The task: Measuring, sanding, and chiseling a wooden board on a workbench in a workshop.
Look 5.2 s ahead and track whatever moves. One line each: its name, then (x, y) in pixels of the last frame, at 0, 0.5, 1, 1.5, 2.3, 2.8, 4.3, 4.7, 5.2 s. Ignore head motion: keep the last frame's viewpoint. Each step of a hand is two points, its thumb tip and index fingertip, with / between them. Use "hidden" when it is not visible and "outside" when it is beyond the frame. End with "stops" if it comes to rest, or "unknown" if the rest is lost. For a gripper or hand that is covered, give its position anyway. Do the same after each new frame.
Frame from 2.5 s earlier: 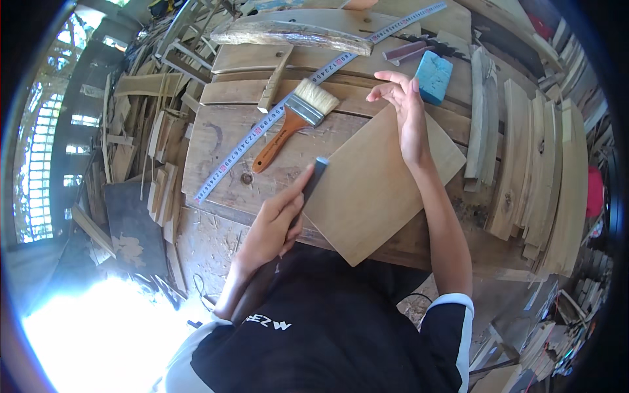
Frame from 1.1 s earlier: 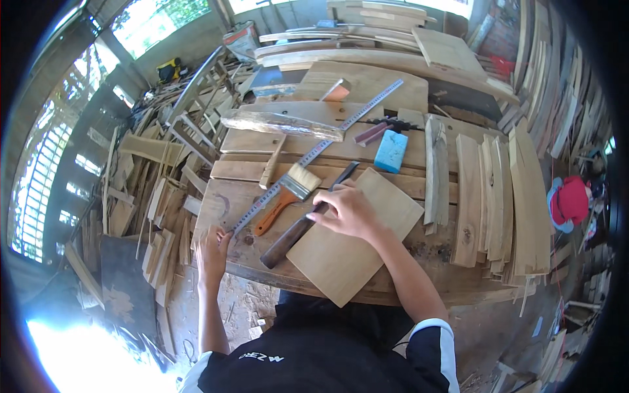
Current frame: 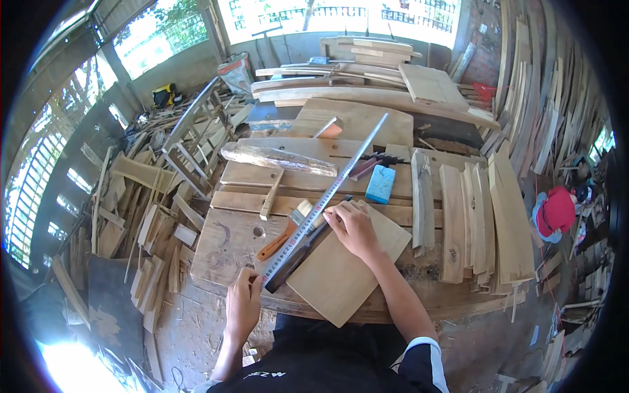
long silver measuring tape strip: (316, 211) (391, 193) (425, 187) (407, 198) (405, 187) (412, 182) (405, 185) (411, 183) (373, 209)
left hand: (258, 278)/(257, 278) (312, 286)/(315, 276) (349, 273)/(346, 265) (347, 274)/(342, 262) (340, 278)/(333, 268) (340, 281)/(332, 270) (340, 279)/(337, 270) (341, 278)/(338, 268) (352, 245)/(355, 232)
right hand: (328, 216)/(330, 214) (411, 144)/(406, 135) (443, 157)/(438, 148) (435, 170)/(433, 161) (412, 177)/(404, 174) (411, 186)/(408, 178) (419, 176)/(407, 190) (423, 175)/(411, 188) (399, 182)/(391, 193)

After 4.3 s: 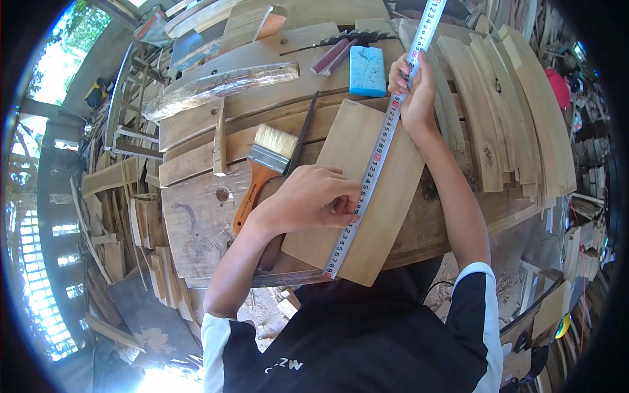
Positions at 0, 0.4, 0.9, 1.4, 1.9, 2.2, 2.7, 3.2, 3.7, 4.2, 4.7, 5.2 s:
long silver measuring tape strip: (412, 65) (421, 62) (375, 113) (399, 128) (385, 135) (385, 139) (384, 139) (381, 139) (388, 144) (360, 177) (241, 268) (229, 288)
left hand: (351, 219)/(343, 209) (353, 217)/(343, 206) (355, 171)/(353, 148) (357, 194)/(363, 177) (348, 207)/(335, 193) (353, 209)/(334, 191) (357, 206)/(334, 189) (340, 196)/(324, 181) (301, 270)/(319, 243) (305, 291)/(299, 279) (162, 377)/(163, 353) (170, 392)/(175, 367)
right hand: (421, 51)/(407, 72) (427, 48)/(413, 68) (399, 62)/(391, 80) (450, 49)/(428, 42) (434, 46)/(417, 38) (439, 45)/(426, 36) (425, 46)/(416, 35) (432, 42)/(420, 32) (440, 35)/(428, 31) (431, 34)/(421, 32) (424, 45)/(412, 42) (381, 77)/(376, 76)

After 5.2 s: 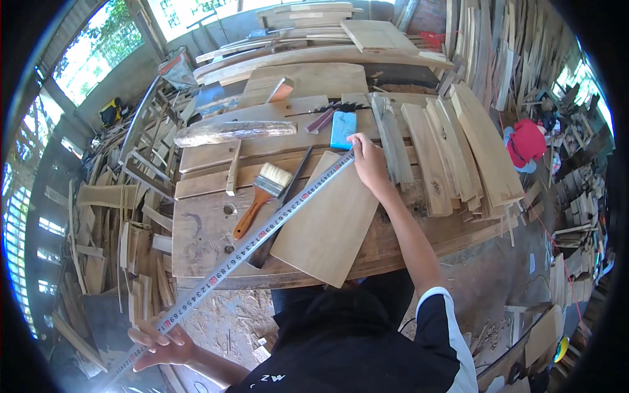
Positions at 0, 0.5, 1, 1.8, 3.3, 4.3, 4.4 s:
long silver measuring tape strip: (224, 269) (230, 274) (225, 265) (237, 297) (246, 294) (249, 290) (250, 287)
left hand: (135, 368)/(149, 344) (139, 379)/(154, 350) (140, 344)/(146, 327) outside/(173, 373) (159, 383)/(173, 325) (147, 368)/(167, 316) (147, 365)/(169, 314)
right hand: (354, 139)/(351, 138) (352, 146)/(357, 145) (356, 150)/(355, 145) (344, 159)/(348, 152) stops

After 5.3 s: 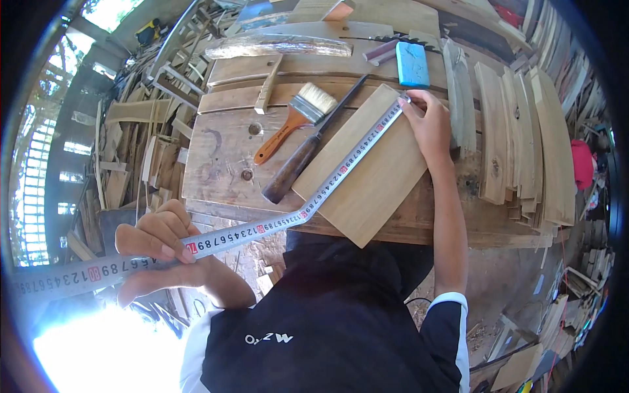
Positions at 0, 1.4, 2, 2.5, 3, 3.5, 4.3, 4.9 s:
long silver measuring tape strip: (258, 230) (264, 229) (252, 148) (217, 154) (203, 159) (210, 154) stops
blue sanding sponge: (412, 64) (412, 64) (412, 64) (412, 64) (412, 64) (412, 64) (411, 64) (379, 109)
left hand: (127, 316)/(159, 249) (132, 304)/(167, 243) (142, 219)/(156, 212) (165, 205)/(178, 198) (193, 191)/(199, 198) (214, 178)/(184, 168) (240, 149)/(241, 152) (244, 147)/(245, 157)
right hand: (402, 100)/(409, 95) (403, 100)/(411, 90) (438, 83)/(442, 75) (425, 91)/(425, 84) (411, 95)/(409, 93) (408, 97)/(407, 94) (410, 94)/(426, 76) (387, 136)/(394, 96)

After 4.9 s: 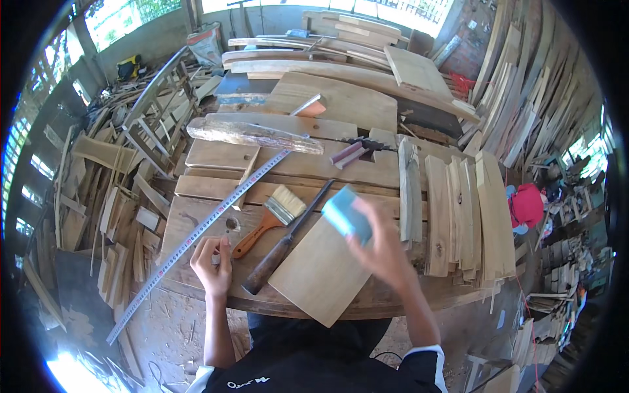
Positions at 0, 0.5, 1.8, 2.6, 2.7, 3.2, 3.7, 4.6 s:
chisel with dark wooden handle: (288, 239) (288, 239) (288, 239) (288, 239) (288, 239) (291, 236) (288, 239) (329, 304)
blue sanding sponge: (347, 215) (344, 232) (543, 380) (408, 266) (414, 269) (420, 271) stops
left hand: (225, 237)/(225, 245) (222, 237)/(224, 245) (208, 232)/(217, 248) (208, 229)/(216, 243) (208, 229)/(216, 243) (279, 270)/(266, 255) (274, 263)/(264, 258) (303, 307)/(305, 295)
right hand: (351, 236)/(360, 202) (352, 251)/(362, 227) (516, 377)/(528, 364) (404, 281)/(424, 270) (408, 284)/(428, 275) (422, 285)/(442, 277) (420, 292)/(444, 285) (389, 248)/(381, 251)

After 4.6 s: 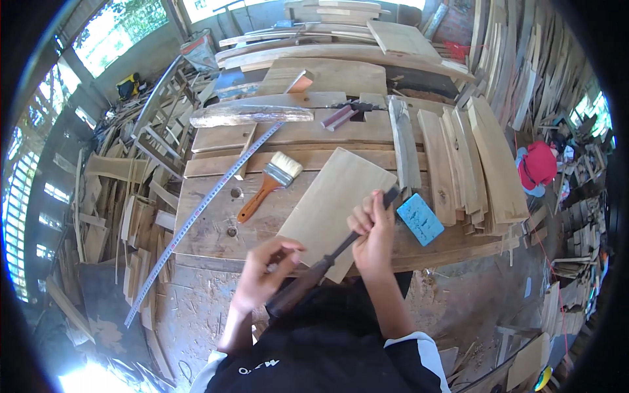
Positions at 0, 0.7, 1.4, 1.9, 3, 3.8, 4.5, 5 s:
chisel with dark wooden handle: (329, 258) (242, 263) (256, 269) (271, 264) (278, 249) (283, 243) (277, 248) (278, 234)
rectangular light wooden board: (336, 212) (336, 212) (335, 217) (335, 212) (333, 208) (333, 203) stops
left hand: (302, 262)/(302, 249) (218, 319)/(244, 295) (244, 316)/(263, 295) (268, 299)/(276, 288) (275, 286)/(281, 280) (282, 282)/(286, 272) (270, 283)/(280, 275) (271, 266)/(279, 265)
right hand: (379, 192)/(372, 197) (280, 235)/(264, 241) (332, 144)/(338, 147) (336, 144)/(342, 149) (338, 144)/(344, 149) (344, 143)/(348, 148) stops

